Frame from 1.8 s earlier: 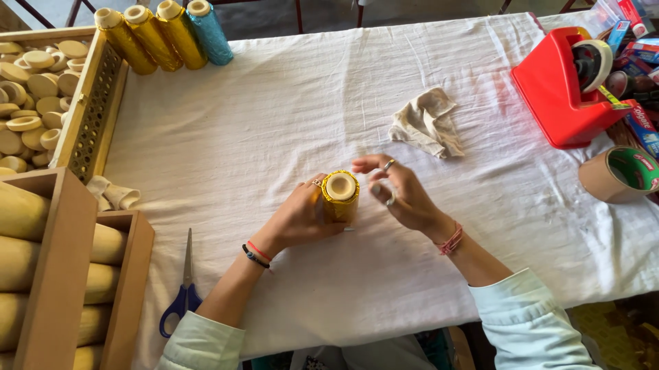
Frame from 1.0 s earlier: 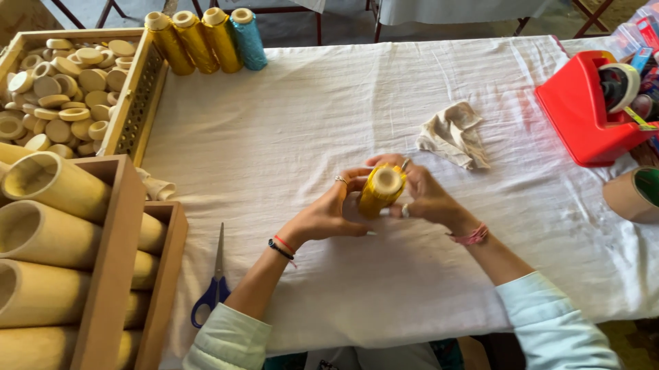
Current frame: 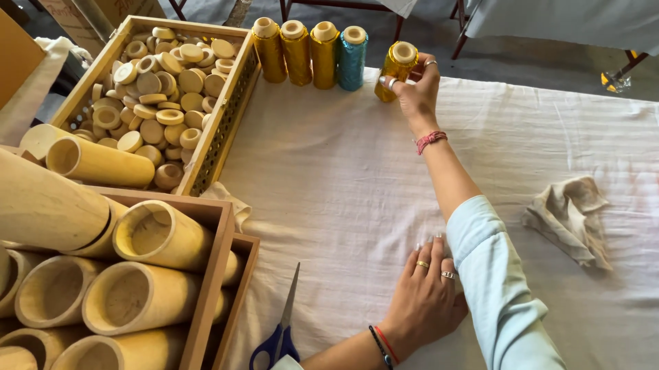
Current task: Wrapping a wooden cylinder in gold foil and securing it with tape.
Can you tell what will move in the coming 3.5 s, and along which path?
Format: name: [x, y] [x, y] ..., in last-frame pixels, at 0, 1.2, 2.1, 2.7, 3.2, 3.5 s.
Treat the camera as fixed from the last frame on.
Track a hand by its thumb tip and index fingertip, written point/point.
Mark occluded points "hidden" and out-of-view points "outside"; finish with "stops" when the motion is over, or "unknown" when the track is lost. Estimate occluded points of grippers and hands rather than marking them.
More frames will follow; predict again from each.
gold foil-wrapped wooden cylinder: [395, 72] [383, 65] [389, 87] stops
left hand: [463, 299]/[443, 254] [456, 294]/[432, 244] [451, 290]/[436, 246] [212, 103]/[201, 96] [184, 99]/[174, 101] [192, 103]/[179, 101]
right hand: [384, 78]/[407, 59] [370, 74]/[393, 52] [555, 251]/[558, 227] [547, 257]/[551, 235] [544, 260]/[548, 236] [542, 260]/[546, 236]

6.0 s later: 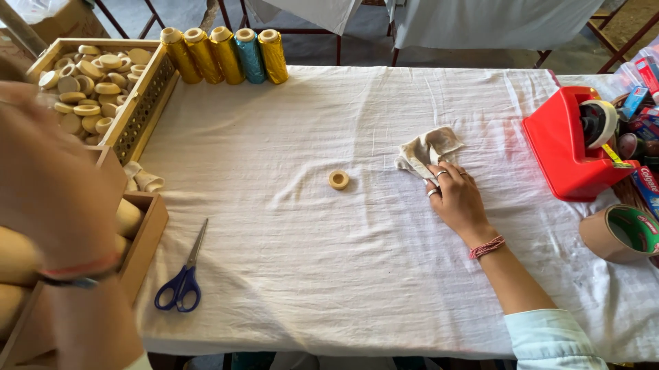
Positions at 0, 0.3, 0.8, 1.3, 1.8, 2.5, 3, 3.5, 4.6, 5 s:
off-white wiping cloth: [427, 150] [427, 150] [424, 149] [367, 161] [372, 155] [377, 174] [380, 185] [378, 192] [384, 190] [380, 186]
small wooden ring cap: [339, 180] [339, 180] hidden hidden hidden hidden [377, 180] hidden hidden hidden
left hand: [53, 137]/[35, 136] [292, 147]/[285, 139] [353, 196]/[344, 168] [364, 188]/[374, 181] [356, 175]/[367, 173] [365, 181]/[370, 172] [373, 189]/[377, 173] [371, 186]/[379, 183] [373, 195]/[378, 187] [376, 201]/[377, 185]
right hand: [428, 183]/[431, 166] [428, 181]/[432, 165] [427, 183]/[430, 169] [375, 197]/[374, 164] [384, 190]/[377, 164] [389, 192]/[385, 176] [391, 205]/[387, 196] [392, 202]/[386, 191] [398, 200]/[380, 175] [395, 198]/[382, 182]

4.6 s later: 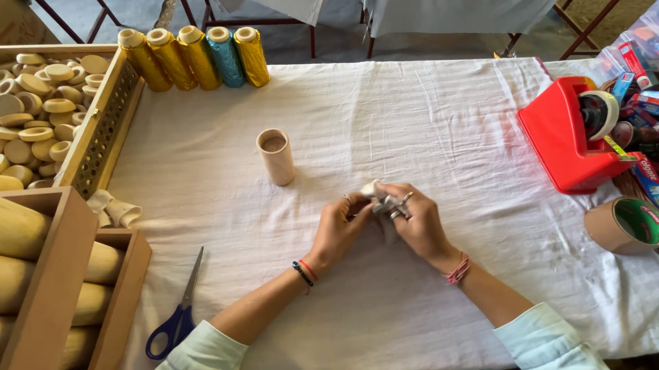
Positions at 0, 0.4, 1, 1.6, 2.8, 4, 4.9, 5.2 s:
off-white wiping cloth: [382, 202] [378, 199] [383, 206] [383, 209] [378, 206] [369, 197] [380, 208] [378, 203]
left hand: [368, 206]/[373, 196] [372, 212]/[371, 194] [374, 213]/[363, 195] [373, 216]/[365, 180] [369, 211]/[366, 183] [365, 213]/[369, 192] [365, 201]/[374, 185] [365, 206]/[371, 182]
right hand: [395, 210]/[376, 186] [392, 209]/[378, 193] [398, 212]/[382, 200] [388, 214]/[380, 206] [390, 216]/[378, 192] [388, 220]/[373, 196] [379, 219]/[381, 200] [377, 216]/[371, 184]

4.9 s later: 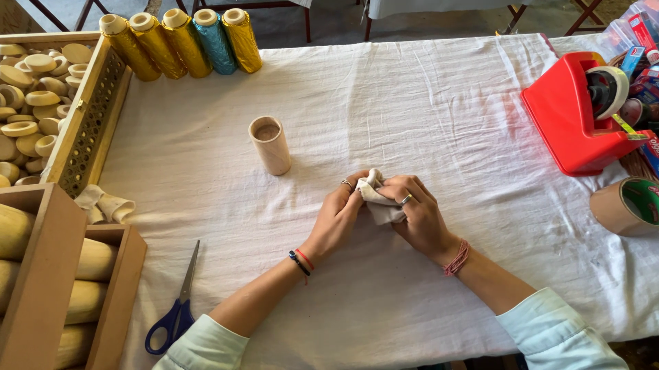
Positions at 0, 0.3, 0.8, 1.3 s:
off-white wiping cloth: [379, 197] [377, 192] [410, 177] [400, 196]
small wooden ring cap: hidden hidden [387, 168] [378, 199]
left hand: [363, 190]/[373, 173] [364, 195]/[370, 170] [364, 193]/[357, 167] [376, 213]/[377, 175]
right hand: [378, 209]/[380, 189] [376, 206]/[369, 172] [407, 183]/[398, 178] [389, 192]/[385, 175]

